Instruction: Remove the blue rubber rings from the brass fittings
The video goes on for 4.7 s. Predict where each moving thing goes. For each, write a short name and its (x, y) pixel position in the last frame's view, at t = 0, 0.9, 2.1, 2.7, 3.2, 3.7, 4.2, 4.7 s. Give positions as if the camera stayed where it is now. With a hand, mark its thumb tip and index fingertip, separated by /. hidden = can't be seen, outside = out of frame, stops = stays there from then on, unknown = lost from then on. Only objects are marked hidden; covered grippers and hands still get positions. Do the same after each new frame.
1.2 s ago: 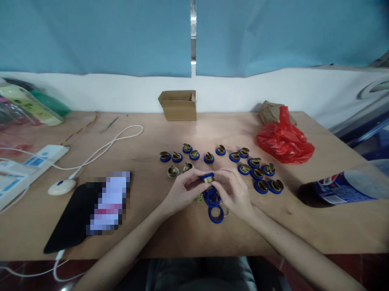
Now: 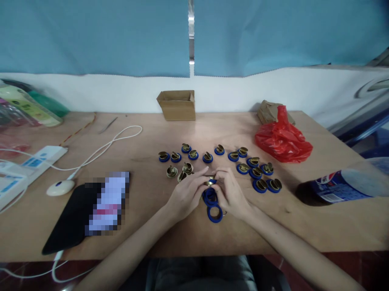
brass fitting: (210, 180) (205, 178) (206, 177) (213, 170) (210, 170) (204, 178) (202, 177) (207, 179)
blue rubber ring: (209, 182) (206, 180) (206, 184) (211, 189) stops
left hand: (204, 185)/(210, 180) (198, 183)/(199, 179) (199, 183)/(201, 180) (206, 189)/(211, 184) (206, 185)/(210, 184) (198, 179)/(202, 173) (202, 180)/(205, 170) (201, 181)/(207, 173)
right hand: (215, 183)/(213, 180) (210, 184)/(212, 177) (210, 186)/(213, 187) (219, 171)/(214, 167) (216, 177)/(212, 170) (211, 189)/(204, 176) (212, 192)/(206, 174) (211, 189)/(212, 189)

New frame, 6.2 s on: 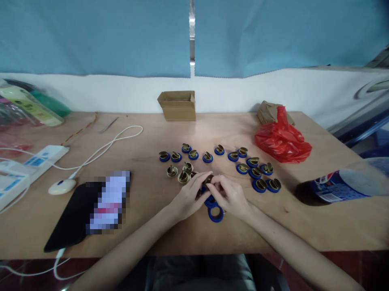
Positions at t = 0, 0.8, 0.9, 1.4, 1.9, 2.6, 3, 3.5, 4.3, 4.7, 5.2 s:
brass fitting: (208, 180) (209, 185) (208, 182) (201, 186) (199, 194) (196, 188) (201, 168) hidden hidden (201, 174) hidden
brass fitting: (208, 156) (208, 156) (208, 156) (208, 156) (208, 156) (208, 156) (208, 156) (209, 157) (204, 164) (203, 164) (206, 172)
blue rubber ring: (208, 159) (208, 159) (208, 159) (208, 159) (208, 159) (208, 159) (208, 159) (207, 159) (204, 168) (201, 164) (205, 168)
left hand: (209, 190)/(212, 173) (209, 191)/(213, 177) (209, 191)/(211, 176) (206, 188)/(207, 172) (207, 192)/(204, 189) (202, 186)/(202, 184) (203, 171)/(204, 166) (204, 173)/(206, 168) (199, 167)/(200, 161) (198, 169)/(201, 159) (202, 174)/(206, 163)
right hand: (211, 186)/(212, 188) (214, 188)/(221, 197) (216, 185)/(220, 192) (228, 172)/(229, 179) (228, 173)/(226, 172) (224, 171)/(224, 175) (220, 171)/(216, 169) (209, 169)/(205, 155) (215, 171)/(206, 164) (215, 170)/(210, 167) (210, 172)/(209, 166)

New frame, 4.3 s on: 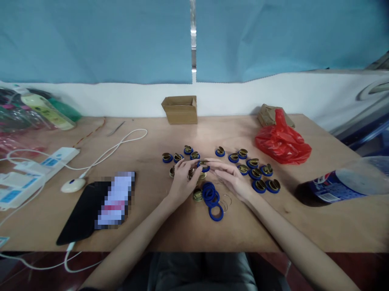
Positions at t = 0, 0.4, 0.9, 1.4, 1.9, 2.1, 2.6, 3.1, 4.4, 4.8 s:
brass fitting: (204, 164) (202, 164) (206, 171) (206, 174) (206, 175) stops
blue rubber ring: (204, 167) (201, 163) (205, 168) (206, 170) (205, 172) stops
left hand: (200, 168)/(200, 161) (199, 169)/(201, 159) (203, 174)/(207, 164) (207, 179)/(209, 167) (212, 185)/(209, 168) (212, 184)/(208, 167) (213, 186)/(209, 170) (213, 185)/(209, 171) (212, 186)/(209, 172) (209, 183)/(208, 170)
right hand: (214, 171)/(206, 164) (215, 170)/(210, 167) (210, 172)/(210, 166) (209, 174)/(212, 169) (208, 176)/(212, 170) (208, 175)/(210, 170) (207, 177)/(211, 173) (207, 177)/(212, 177) (208, 178)/(211, 179) (209, 177)/(210, 181)

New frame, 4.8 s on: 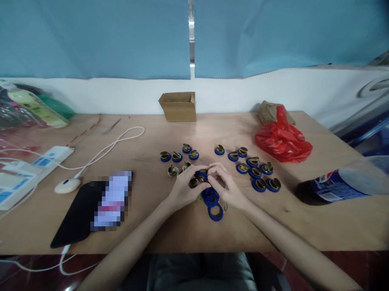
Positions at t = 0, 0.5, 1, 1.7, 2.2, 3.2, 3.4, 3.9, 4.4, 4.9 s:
brass fitting: (202, 177) (206, 174) (208, 176) (211, 168) (212, 167) (204, 175) (205, 174) (206, 176) (208, 178) (208, 180)
blue rubber ring: (202, 174) (205, 178) (206, 179) (204, 176) (211, 192) stops
left hand: (208, 183)/(208, 170) (205, 181)/(208, 168) (210, 184)/(208, 171) (205, 183)/(207, 168) (213, 196)/(218, 185) (207, 183)/(208, 170) (208, 182)/(207, 170) (209, 185)/(208, 173) stops
right hand: (209, 177)/(209, 180) (210, 171)/(211, 175) (210, 171)/(214, 177) (215, 165)/(218, 173) (216, 164)/(221, 171) (205, 180)/(212, 183) (207, 176)/(213, 180) (209, 180)/(215, 186) (211, 181)/(221, 187) (212, 180)/(222, 187)

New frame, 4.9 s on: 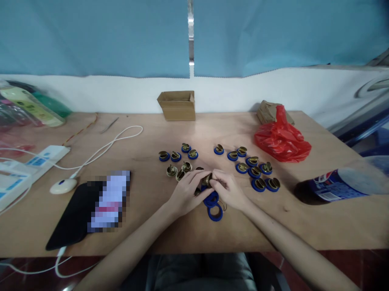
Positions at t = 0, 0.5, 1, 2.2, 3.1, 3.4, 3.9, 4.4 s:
brass fitting: (208, 179) (207, 180) (208, 179) (198, 172) (206, 168) (211, 170) stops
left hand: (210, 187)/(210, 174) (211, 187)/(211, 174) (210, 186)/(210, 173) (201, 176)/(202, 163) (207, 170)/(209, 163) (213, 170)/(212, 168) (209, 167)/(209, 168) (211, 167)/(211, 171)
right hand: (212, 180)/(221, 187) (212, 180)/(221, 187) (215, 178)/(222, 187) (215, 166)/(220, 176) (224, 166)/(225, 174) (220, 171)/(224, 177) (236, 159)/(232, 154) (234, 155)/(230, 155)

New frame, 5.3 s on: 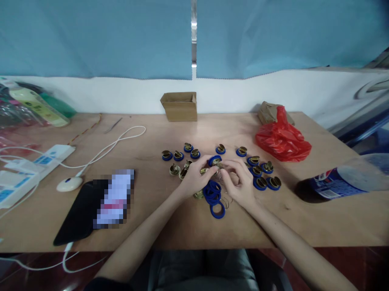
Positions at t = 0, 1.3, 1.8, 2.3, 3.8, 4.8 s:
left hand: (216, 167)/(218, 161) (221, 172)/(220, 162) (220, 174)/(221, 164) (219, 175)/(222, 164) (218, 166)/(220, 156) (218, 167)/(216, 154)
right hand: (223, 169)/(220, 163) (222, 166)/(223, 161) (221, 167)/(224, 165) (222, 167)/(224, 168) (226, 159)/(226, 166) (225, 160)/(226, 167)

